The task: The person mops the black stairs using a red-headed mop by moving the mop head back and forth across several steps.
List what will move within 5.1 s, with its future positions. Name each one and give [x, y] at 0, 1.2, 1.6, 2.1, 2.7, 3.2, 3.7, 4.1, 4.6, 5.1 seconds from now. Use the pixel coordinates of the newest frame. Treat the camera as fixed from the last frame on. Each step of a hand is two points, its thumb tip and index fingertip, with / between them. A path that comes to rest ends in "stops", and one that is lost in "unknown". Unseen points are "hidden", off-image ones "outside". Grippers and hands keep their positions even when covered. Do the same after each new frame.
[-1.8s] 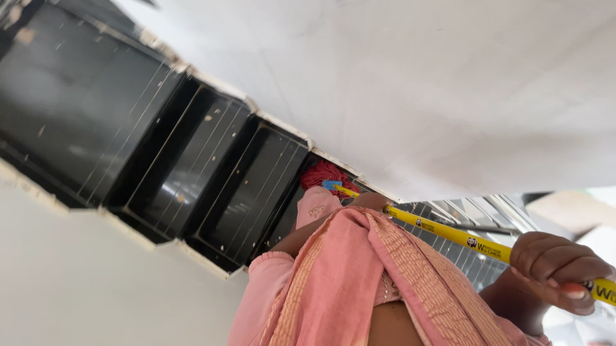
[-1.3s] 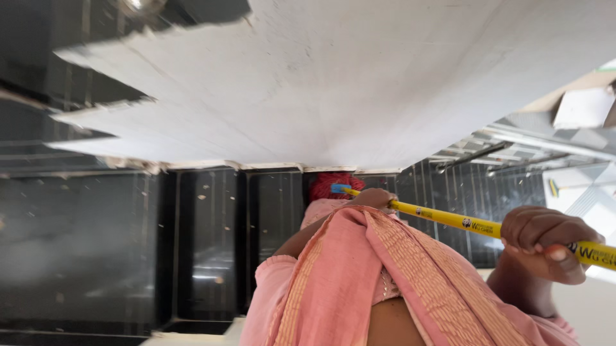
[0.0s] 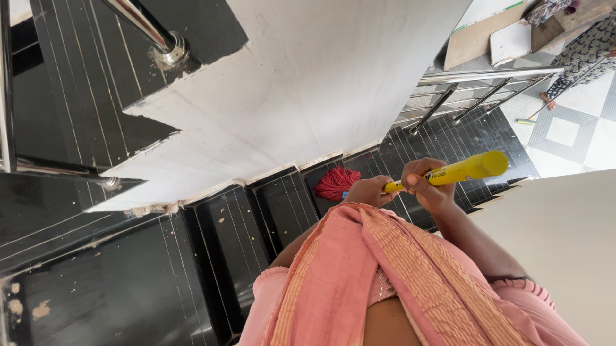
red string mop with yellow handle: [393, 187] [398, 191] [398, 195] [405, 192] [392, 192] stops
left hand: [396, 195]/[391, 186] [399, 199]/[394, 191] [398, 204]/[395, 192] [391, 203]/[391, 194] [391, 210]/[390, 203] [391, 214]/[389, 204] [392, 213]/[390, 204] [391, 214]/[390, 205] [389, 215]/[390, 206] [389, 210]/[389, 203]
right hand: [412, 177]/[417, 183] [416, 183]/[422, 189] [415, 191]/[425, 197] [391, 182]/[401, 186] [411, 183]/[424, 191] [416, 184]/[428, 192] stops

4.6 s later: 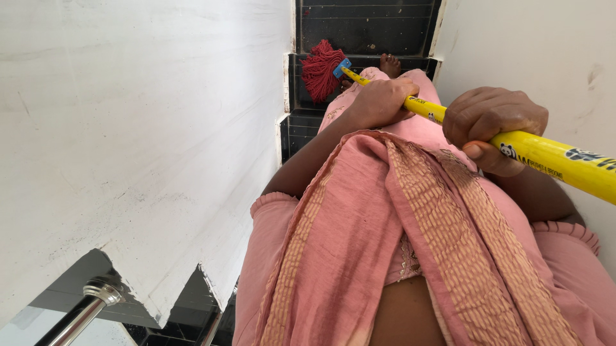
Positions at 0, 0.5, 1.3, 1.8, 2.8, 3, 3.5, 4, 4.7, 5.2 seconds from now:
red string mop with yellow handle: [416, 105] [414, 104] [403, 79] [338, 55] [303, 57] [308, 59] [338, 85] [364, 86] [375, 106] [399, 122]
left hand: [412, 112]/[412, 97] [412, 107]/[411, 96] [403, 80]/[408, 64] [357, 55]/[352, 40] [313, 43]/[301, 47] [319, 44]/[307, 47] [344, 70]/[326, 73] [375, 84]/[350, 84] [378, 91]/[370, 92] [393, 100]/[386, 98]
right hand: [463, 145]/[482, 145] [464, 138]/[482, 141] [427, 100]/[441, 101] [325, 65]/[337, 60] [256, 57]/[262, 42] [265, 61]/[269, 46] [326, 97]/[330, 87] [355, 59]/[358, 56] [455, 3]/outside [437, 73]/[440, 70]

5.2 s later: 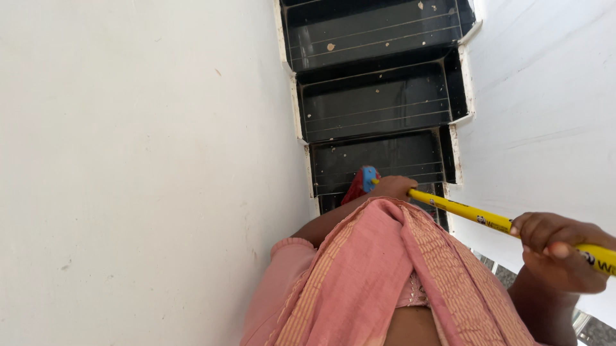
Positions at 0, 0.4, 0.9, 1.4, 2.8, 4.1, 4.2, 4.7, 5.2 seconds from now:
red string mop with yellow handle: [420, 196] [408, 157] [410, 165] [461, 154] [453, 157] [438, 142] [413, 140] [426, 163] [490, 135]
left hand: [410, 195]/[415, 190] [400, 155]/[400, 149] [403, 165]/[404, 151] [446, 153]/[452, 143] [433, 154]/[432, 149] [422, 135]/[421, 131] [397, 136]/[396, 131] [408, 156]/[406, 155] [469, 128]/[471, 124]
right hand: [563, 254]/[549, 255] [555, 267]/[559, 254] [511, 282]/[513, 277] [530, 250]/[530, 264] [582, 274]/[595, 281] [509, 245]/[524, 245] [494, 243]/[507, 238] [548, 253]/[554, 255] [579, 215]/[574, 226]

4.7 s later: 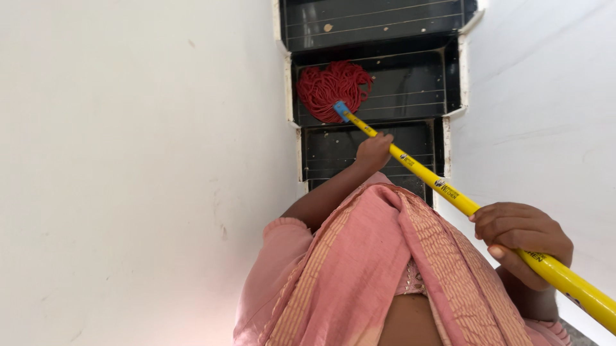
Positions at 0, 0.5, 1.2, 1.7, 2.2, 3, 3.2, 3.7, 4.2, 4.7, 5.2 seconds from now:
red string mop with yellow handle: [398, 154] [467, 130] [438, 161] [424, 134] [481, 129] [459, 144] [416, 124] [376, 133] [410, 121] [384, 123] [436, 131]
left hand: [389, 147]/[387, 145] [454, 122]/[456, 118] [420, 157]/[420, 155] [405, 131]/[409, 125] [462, 121]/[465, 117] [445, 139]/[444, 135] [404, 121]/[402, 117] [364, 130]/[361, 125] [401, 119]/[401, 113] [371, 122]/[368, 115] [419, 131]/[417, 126]
right hand: [488, 247]/[494, 250] [528, 213]/[523, 224] [522, 270]/[526, 273] [496, 220]/[502, 228] [558, 217]/[540, 220] [546, 247]/[550, 255] [493, 200]/[503, 205] [486, 192]/[495, 189] [486, 196]/[504, 199] [482, 181]/[500, 179] [547, 225]/[562, 227]

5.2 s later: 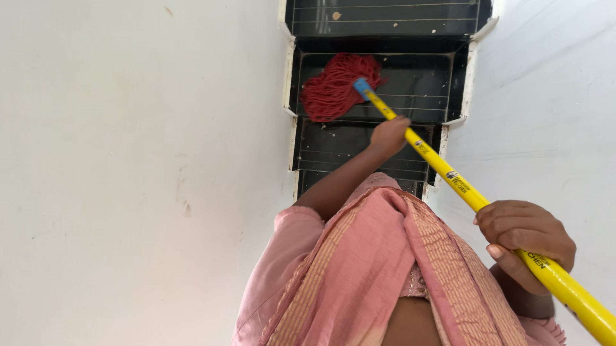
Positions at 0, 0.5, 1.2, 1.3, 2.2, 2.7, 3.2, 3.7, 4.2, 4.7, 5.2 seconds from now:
red string mop with yellow handle: [414, 138] [463, 162] [370, 126] [377, 137] [357, 113] [377, 140] [408, 131] [356, 122] [402, 157] [370, 114] [374, 144]
left hand: [406, 137]/[405, 130] [452, 157]/[452, 153] [361, 125]/[360, 119] [368, 135]/[366, 131] [356, 109]/[355, 102] [370, 136]/[369, 130] [404, 128]/[405, 121] [351, 116]/[351, 107] [395, 153]/[394, 150] [365, 111]/[366, 104] [367, 140]/[366, 136]
right hand: [490, 252]/[504, 257] [494, 292]/[524, 291] [463, 204]/[476, 205] [501, 207]/[511, 212] [401, 189]/[420, 191] [484, 224]/[504, 227] [467, 225]/[482, 232] [398, 209]/[418, 202] [519, 262]/[537, 273] [423, 187]/[440, 193] [489, 222]/[504, 226]

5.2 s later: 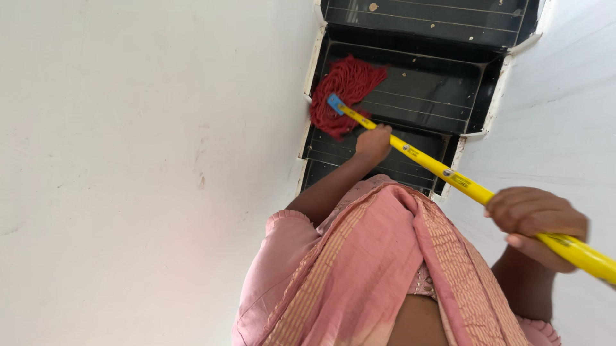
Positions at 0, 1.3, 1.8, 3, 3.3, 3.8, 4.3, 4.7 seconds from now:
red string mop with yellow handle: [398, 144] [384, 139] [434, 140] [437, 153] [413, 114] [397, 129] [448, 145] [403, 110]
left hand: [387, 139]/[387, 136] [378, 134]/[377, 127] [427, 137]/[426, 133] [427, 147]/[427, 144] [404, 113]/[404, 107] [384, 126]/[384, 122] [437, 139]/[437, 136] [396, 104]/[397, 101]
right hand: [513, 241]/[527, 247] [454, 243]/[476, 241] [499, 247]/[515, 261] [542, 274]/[556, 280] [472, 207]/[490, 214] [508, 216]/[524, 218] [561, 272]/[571, 279] [447, 200]/[467, 205]

